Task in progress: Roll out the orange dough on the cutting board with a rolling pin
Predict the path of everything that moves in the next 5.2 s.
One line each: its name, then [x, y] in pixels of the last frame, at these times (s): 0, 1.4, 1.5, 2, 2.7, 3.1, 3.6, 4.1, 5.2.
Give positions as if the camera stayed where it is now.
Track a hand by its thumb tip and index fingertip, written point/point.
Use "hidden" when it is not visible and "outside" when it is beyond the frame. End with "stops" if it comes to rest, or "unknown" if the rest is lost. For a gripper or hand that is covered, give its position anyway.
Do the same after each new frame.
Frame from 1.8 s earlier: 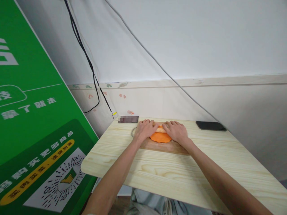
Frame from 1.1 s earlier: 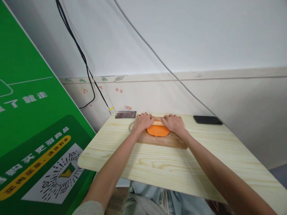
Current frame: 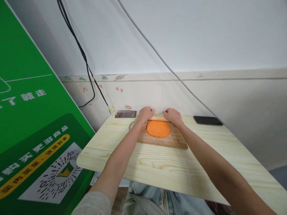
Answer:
wooden rolling pin: [159, 118] [160, 120] [159, 120] [160, 121] [160, 122] [160, 123] [160, 126] stops
left hand: [152, 110]/[150, 112] [153, 113]/[151, 116] [153, 114]/[151, 117] [153, 115]/[151, 118] [154, 117]/[152, 119] [153, 118]/[152, 120] [154, 119]/[152, 121] stops
right hand: [165, 111]/[167, 114] [165, 114]/[166, 114] [165, 114]/[166, 115] [165, 115]/[167, 116] [166, 117]/[167, 119] [167, 119]/[167, 119] [167, 125]/[166, 120] [166, 127]/[165, 122] [166, 130]/[166, 124]

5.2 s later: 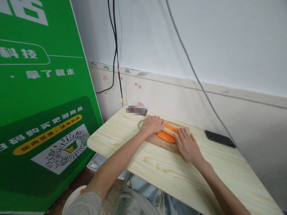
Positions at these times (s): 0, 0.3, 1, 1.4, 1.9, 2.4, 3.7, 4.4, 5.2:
wooden rolling pin: [169, 131] [168, 127] [168, 133] [169, 128] [169, 138] [169, 134] [168, 133] [169, 130] [169, 128]
left hand: [163, 122]/[161, 124] [161, 119]/[159, 122] [157, 115]/[160, 118] [156, 114]/[159, 116] [154, 110]/[155, 113] [154, 110]/[156, 114] [155, 112]/[157, 115] stops
right hand: [176, 137]/[176, 130] [178, 127]/[175, 123] [172, 141]/[174, 131] [165, 123]/[165, 121] [157, 139]/[156, 129] [160, 130]/[161, 123] [158, 129]/[159, 125] [159, 126]/[160, 125] [158, 122]/[162, 121]

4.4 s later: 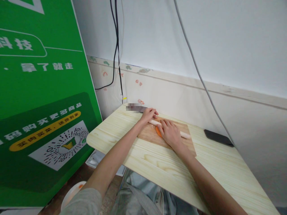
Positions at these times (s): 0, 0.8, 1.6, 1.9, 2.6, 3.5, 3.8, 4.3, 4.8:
left hand: [156, 111]/[158, 114] [156, 111]/[158, 114] [156, 111]/[158, 114] [156, 111]/[158, 114] [156, 111]/[158, 114] [156, 112]/[158, 115] [157, 112]/[158, 115] [155, 114]/[159, 115] [154, 124]/[157, 123]
right hand: [160, 125]/[160, 123] [158, 120]/[162, 119] [158, 127]/[159, 120] [160, 121]/[161, 118] [158, 123]/[161, 118] [162, 120]/[161, 118] [159, 127]/[158, 122] [180, 125]/[177, 125] [179, 134]/[177, 130]

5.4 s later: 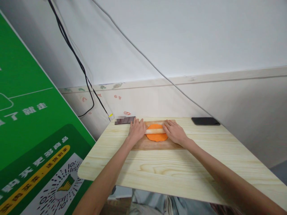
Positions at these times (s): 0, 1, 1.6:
left hand: [142, 124]/[142, 120] [146, 127]/[146, 124] [146, 126]/[146, 127]
right hand: [163, 125]/[163, 125] [163, 130]/[163, 124] [163, 135]/[164, 126]

